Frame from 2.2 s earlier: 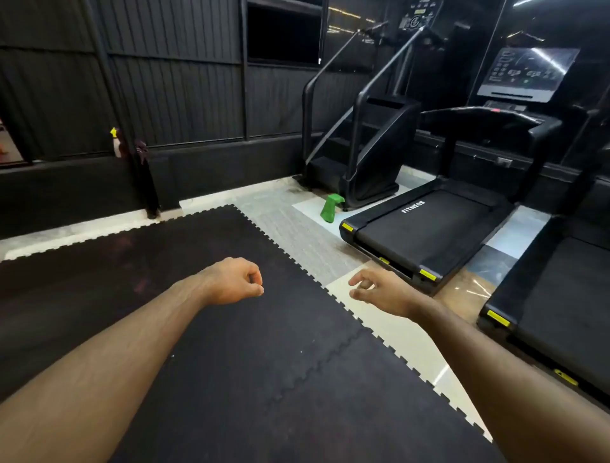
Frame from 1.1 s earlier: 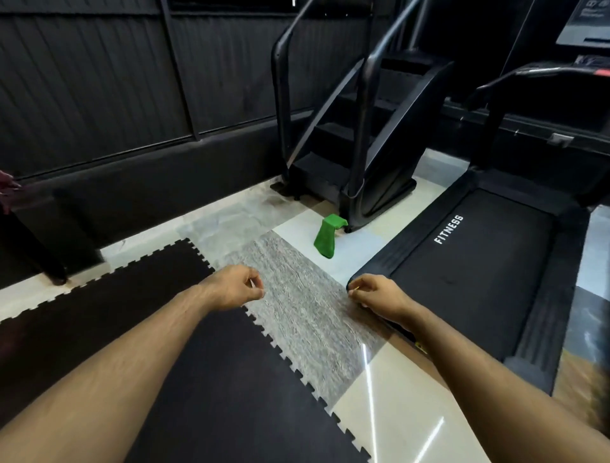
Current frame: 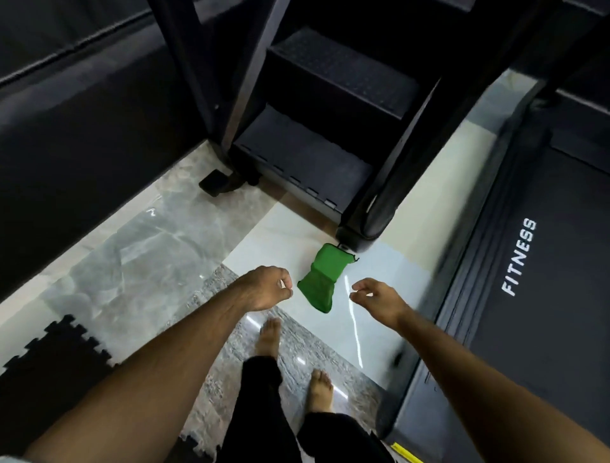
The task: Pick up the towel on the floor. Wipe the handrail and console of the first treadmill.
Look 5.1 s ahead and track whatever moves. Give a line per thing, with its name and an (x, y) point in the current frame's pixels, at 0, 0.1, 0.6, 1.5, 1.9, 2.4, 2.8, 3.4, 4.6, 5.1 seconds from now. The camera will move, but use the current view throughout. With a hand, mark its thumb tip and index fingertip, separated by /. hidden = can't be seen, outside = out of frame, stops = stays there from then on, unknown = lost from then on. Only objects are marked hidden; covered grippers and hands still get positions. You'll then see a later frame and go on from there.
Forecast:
green and navy towel: (324, 277) (324, 277) (328, 273) (330, 277) (327, 272) (322, 289) outside outside outside outside
left hand: (293, 293)/(292, 291) (291, 268)/(290, 267) (312, 243)/(311, 238) (314, 251)/(311, 246) (303, 218)/(300, 211) (346, 294)/(397, 228) outside unknown
right hand: (351, 296)/(353, 293) (345, 280)/(348, 277) (336, 256)/(347, 250) (335, 259)/(339, 264) (348, 241)/(348, 240) (356, 291)/(354, 262) unknown

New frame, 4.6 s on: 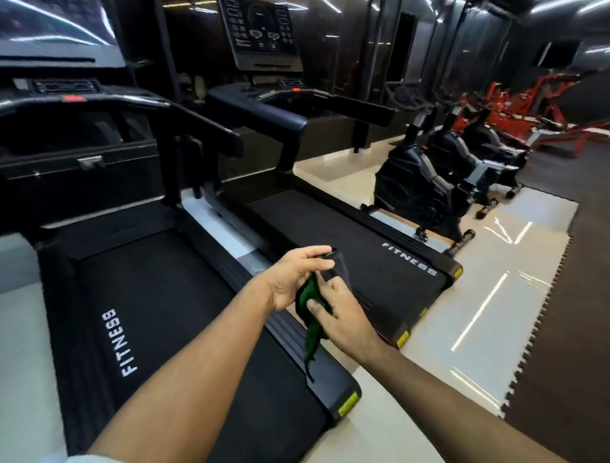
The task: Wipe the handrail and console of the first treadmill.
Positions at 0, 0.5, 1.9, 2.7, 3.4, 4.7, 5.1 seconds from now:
green and navy towel: (316, 301) (275, 253) (36, 137) outside outside outside outside
left hand: (332, 269)/(335, 252) (263, 238)/(276, 212) outside/(8, 111) outside outside outside outside
right hand: (312, 300)/(307, 283) (284, 246)/(283, 215) (32, 97)/(27, 125) outside outside outside outside

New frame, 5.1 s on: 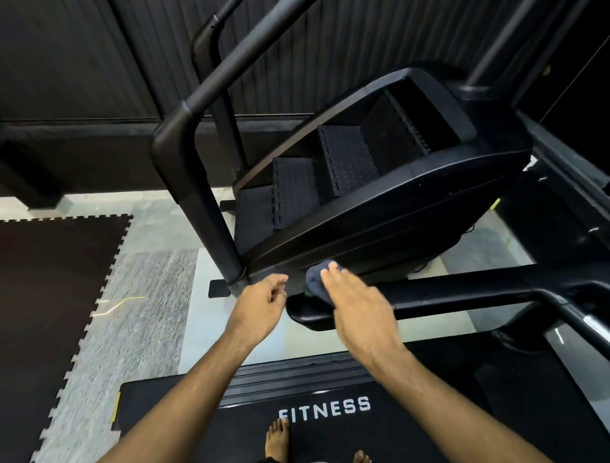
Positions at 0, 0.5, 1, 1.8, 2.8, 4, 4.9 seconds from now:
green and navy towel: (319, 281) (302, 289) (349, 275) (351, 280) (368, 276) (414, 276) (439, 267)
left hand: (281, 293)/(288, 279) (281, 301)/(291, 292) (297, 308)/(294, 291) (316, 298)/(319, 280) (354, 294)/(352, 276) (396, 291)/(392, 273) (425, 290)/(414, 273)
right hand: (335, 311)/(325, 274) (293, 310)/(287, 282) (345, 285)/(345, 267) (342, 303)/(342, 280) (377, 284)/(373, 263) (426, 291)/(421, 272) (434, 282)/(428, 265)

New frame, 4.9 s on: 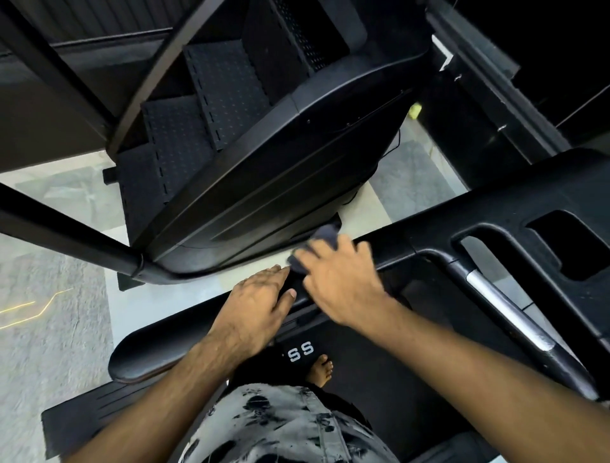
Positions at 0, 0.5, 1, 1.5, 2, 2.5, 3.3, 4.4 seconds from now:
green and navy towel: (315, 247) (386, 211) (358, 232) (426, 193) (393, 216) (473, 181) (441, 211) (468, 186)
left hand: (295, 289)/(288, 261) (320, 268)/(313, 246) (341, 264)/(337, 246) (357, 255)/(351, 234) (380, 247)/(370, 228) (397, 241)/(383, 222) (397, 227)/(398, 212) (452, 215)/(441, 198)
right hand: (308, 271)/(304, 246) (371, 228)/(373, 212) (354, 255)/(348, 225) (413, 208)/(409, 192) (404, 243)/(389, 217) (436, 215)/(433, 188) (460, 232)/(453, 197) (465, 205)/(455, 189)

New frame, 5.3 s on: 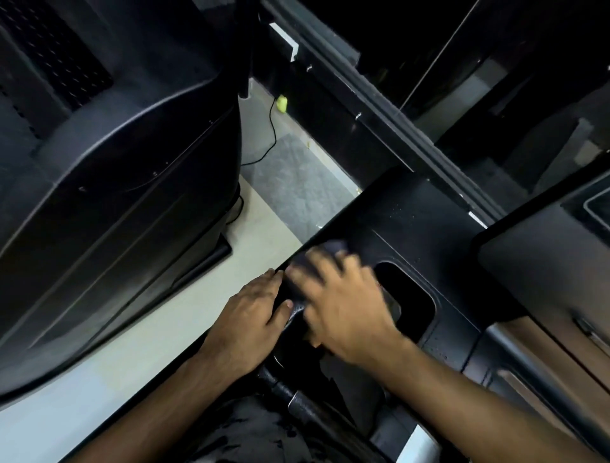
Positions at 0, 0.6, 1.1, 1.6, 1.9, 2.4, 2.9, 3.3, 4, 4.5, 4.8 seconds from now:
green and navy towel: (315, 264) (325, 223) (400, 189) (361, 222) (372, 199) (401, 177) (451, 208) (407, 231) (463, 187) (450, 226) (448, 251)
left hand: (293, 293)/(282, 258) (302, 281)/(291, 246) (315, 269)/(308, 235) (329, 260)/(322, 226) (337, 254)/(332, 219) (349, 245)/(346, 212) (358, 245)/(355, 212) (367, 246)/(362, 216) (377, 239)/(376, 210) (380, 251)/(380, 220) (371, 269)/(375, 233)
right hand: (320, 293)/(309, 257) (318, 246)/(313, 229) (375, 207)/(382, 185) (364, 235)/(363, 204) (367, 218)/(364, 191) (383, 189)/(389, 166) (415, 219)/(421, 199) (404, 262)/(411, 231) (424, 193)/(440, 172) (423, 252)/(423, 247) (440, 293)/(446, 290)

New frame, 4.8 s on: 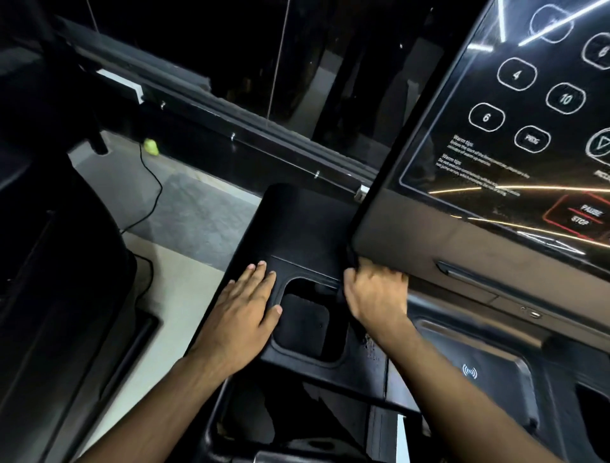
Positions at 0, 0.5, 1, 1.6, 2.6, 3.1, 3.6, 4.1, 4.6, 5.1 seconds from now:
green and navy towel: (339, 249) (352, 303) (379, 332) (289, 355) (266, 311) (307, 359) (326, 292) (322, 306) (322, 339) (272, 318)
left hand: (280, 300)/(271, 263) (272, 317)/(262, 279) (265, 351)/(252, 311) (231, 384)/(227, 344) (222, 355)/(224, 320) (225, 351)/(228, 318) (234, 353)/(234, 319) stops
right hand: (347, 289)/(353, 281) (337, 341)/(340, 301) (343, 363)/(358, 311) (270, 402)/(262, 335) (263, 291)/(309, 278) (285, 353)/(284, 338) (324, 321)/(291, 324) (305, 331)/(285, 309) (306, 338)/(305, 338) (276, 294)/(282, 294)

